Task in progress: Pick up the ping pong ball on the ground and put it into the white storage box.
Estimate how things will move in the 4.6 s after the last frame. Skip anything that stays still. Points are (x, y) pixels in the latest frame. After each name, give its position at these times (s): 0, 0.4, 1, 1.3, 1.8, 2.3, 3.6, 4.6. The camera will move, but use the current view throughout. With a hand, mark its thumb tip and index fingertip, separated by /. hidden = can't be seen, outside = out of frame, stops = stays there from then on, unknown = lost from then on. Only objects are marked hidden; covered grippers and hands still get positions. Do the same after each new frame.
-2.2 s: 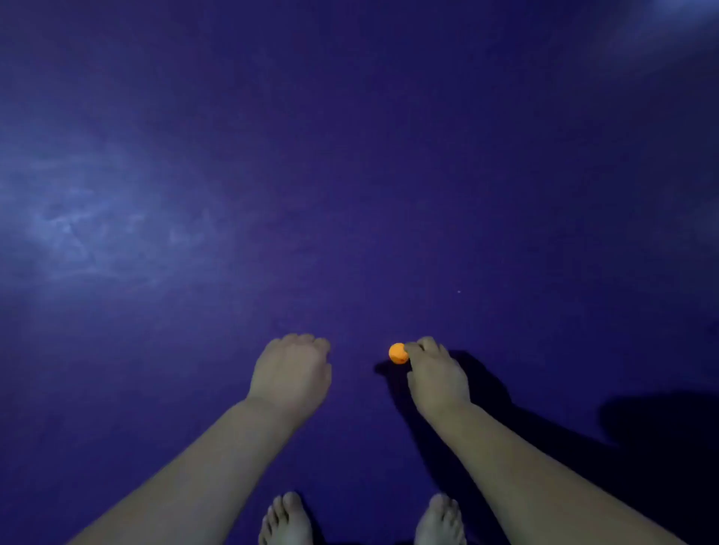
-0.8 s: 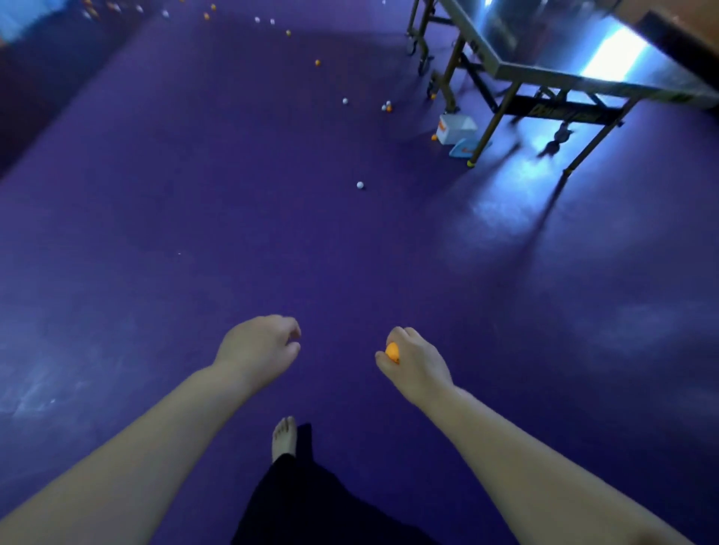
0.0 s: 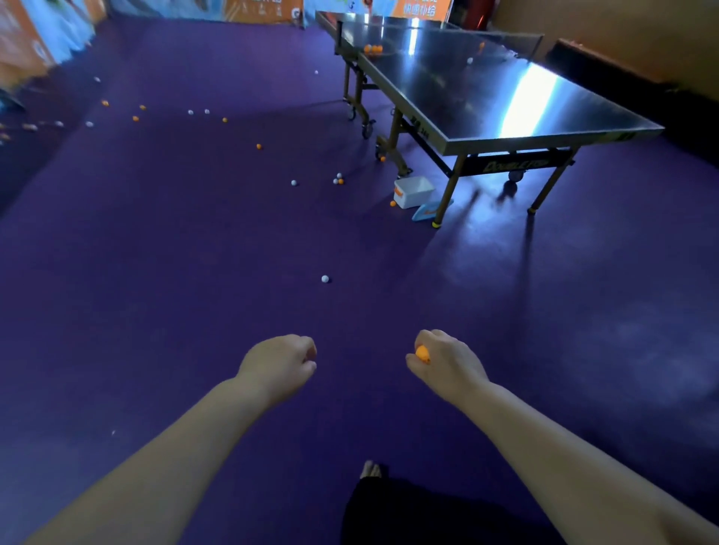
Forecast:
orange ping pong ball: (422, 354) (425, 232) (386, 156) (380, 147) (357, 171) (337, 237) (361, 140) (381, 160)
white ping pong ball: (325, 279) (325, 279) (325, 279) (325, 279) (325, 279) hidden (337, 145) (364, 157)
left hand: (312, 355)/(314, 351) (336, 246)/(337, 249) (322, 158)/(323, 163) (327, 150)/(327, 155) (325, 183)/(324, 186) (319, 257)/(319, 258) (339, 145)/(336, 142) (364, 156)/(366, 157)
right hand: (411, 354)/(420, 358) (417, 232)/(424, 235) (378, 155)/(384, 159) (373, 146)/(377, 150) (352, 172)/(354, 173) (332, 237)/(335, 238) (356, 142)/(361, 138) (380, 158)/(382, 159)

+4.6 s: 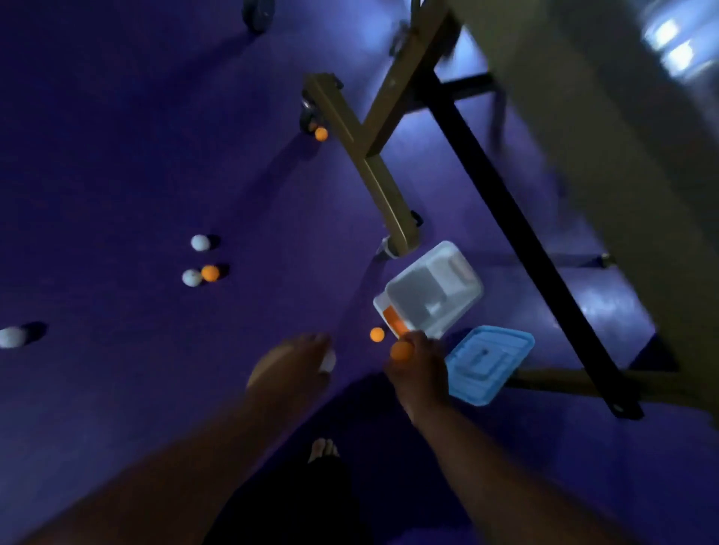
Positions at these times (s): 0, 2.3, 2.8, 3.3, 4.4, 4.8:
white storage box with orange latches: (429, 293) (429, 293) (421, 303) (354, 309) (287, 246) (285, 246)
white ping pong ball: (327, 361) (413, 307) stops
right hand: (395, 347)/(400, 335) (415, 323)/(433, 314) (411, 342)/(417, 341) (354, 369)/(357, 371) (304, 290)/(307, 284) (302, 291)/(307, 283)

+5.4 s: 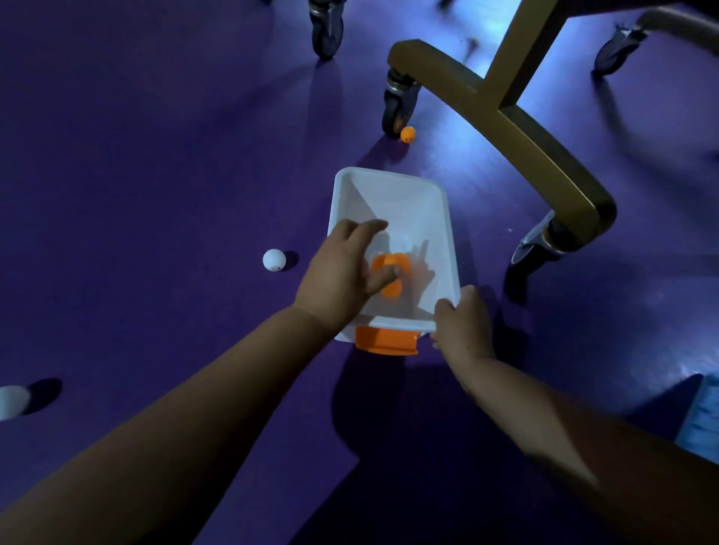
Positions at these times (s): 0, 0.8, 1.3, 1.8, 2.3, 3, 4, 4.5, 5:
white storage box with orange latches: (394, 256) (388, 257) (392, 256) (319, 241) (130, 271) (97, 283) outside outside outside
white ping pong ball: (274, 260) (276, 254) (342, 220) hidden hidden hidden hidden hidden hidden
white ping pong ball: (11, 401) (11, 401) (11, 401) (11, 401) outside outside hidden hidden hidden
left hand: (401, 265)/(382, 218) (281, 280)/(288, 246) (349, 223)/(336, 200) (209, 268)/(189, 241) outside outside unknown
right hand: (438, 297)/(442, 300) (431, 296)/(444, 288) (444, 300)/(445, 288) (388, 281)/(390, 273) (203, 282)/(212, 278) (177, 294)/(183, 292) outside outside outside

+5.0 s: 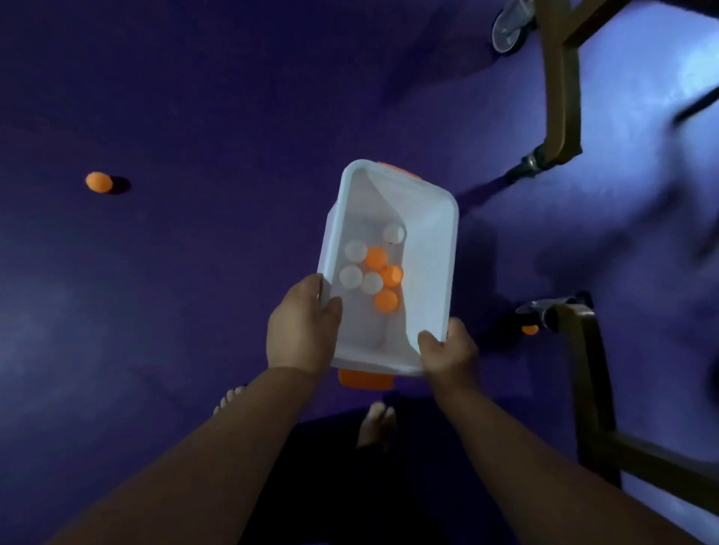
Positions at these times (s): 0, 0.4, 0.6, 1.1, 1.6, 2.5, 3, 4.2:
white storage box with orange latches: (386, 272) (416, 249) (446, 244) (470, 251) (456, 251) (380, 207) (242, 172) (118, 93)
orange ping pong ball: (99, 182) (99, 182) (99, 182) (99, 182) (99, 182) (99, 182) (99, 182) (23, 102)
left hand: (332, 294)/(323, 301) (377, 263)/(372, 267) (411, 252)/(406, 252) (437, 247)/(436, 244) (424, 247)/(422, 248) (342, 212)/(336, 223) (181, 185)/(182, 208) (22, 88)/(7, 81)
right hand: (424, 333)/(431, 336) (442, 293)/(447, 309) (482, 297)/(470, 307) (525, 330)/(531, 333) (520, 336)/(527, 345) (409, 239)/(410, 232) (297, 194)/(298, 194) (177, 120)/(181, 125)

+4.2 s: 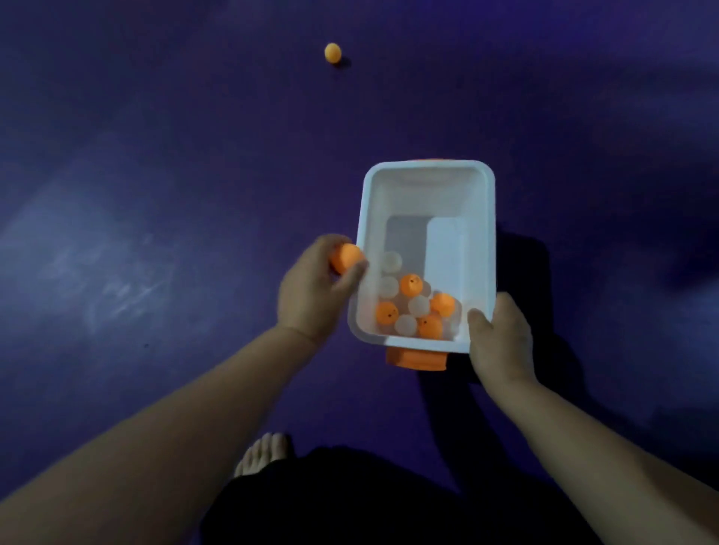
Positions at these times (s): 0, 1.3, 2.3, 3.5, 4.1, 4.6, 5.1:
white storage box with orange latches: (425, 258) hidden hidden outside outside outside outside
orange ping pong ball: (333, 53) (333, 53) (333, 53) (334, 54) hidden hidden outside

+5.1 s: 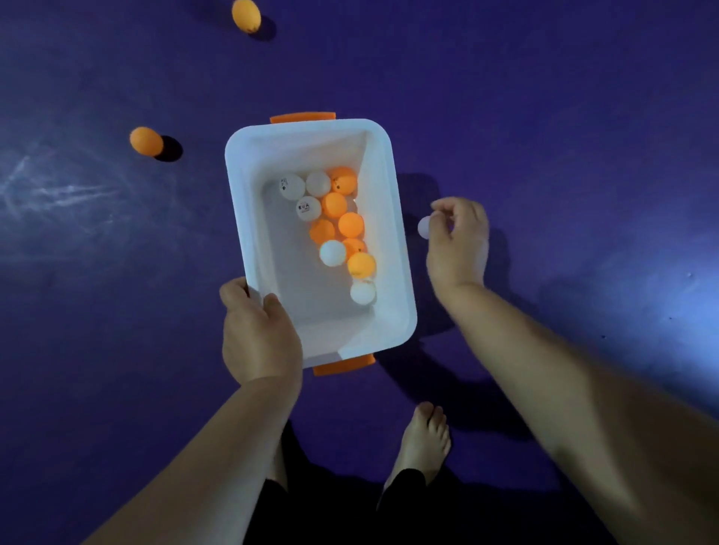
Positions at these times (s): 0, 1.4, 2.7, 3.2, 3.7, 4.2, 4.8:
white storage box with orange latches: (321, 242) outside outside outside outside stops
orange ping pong ball: (246, 16) (246, 16) (246, 16) (246, 16) (246, 16) (246, 16) outside

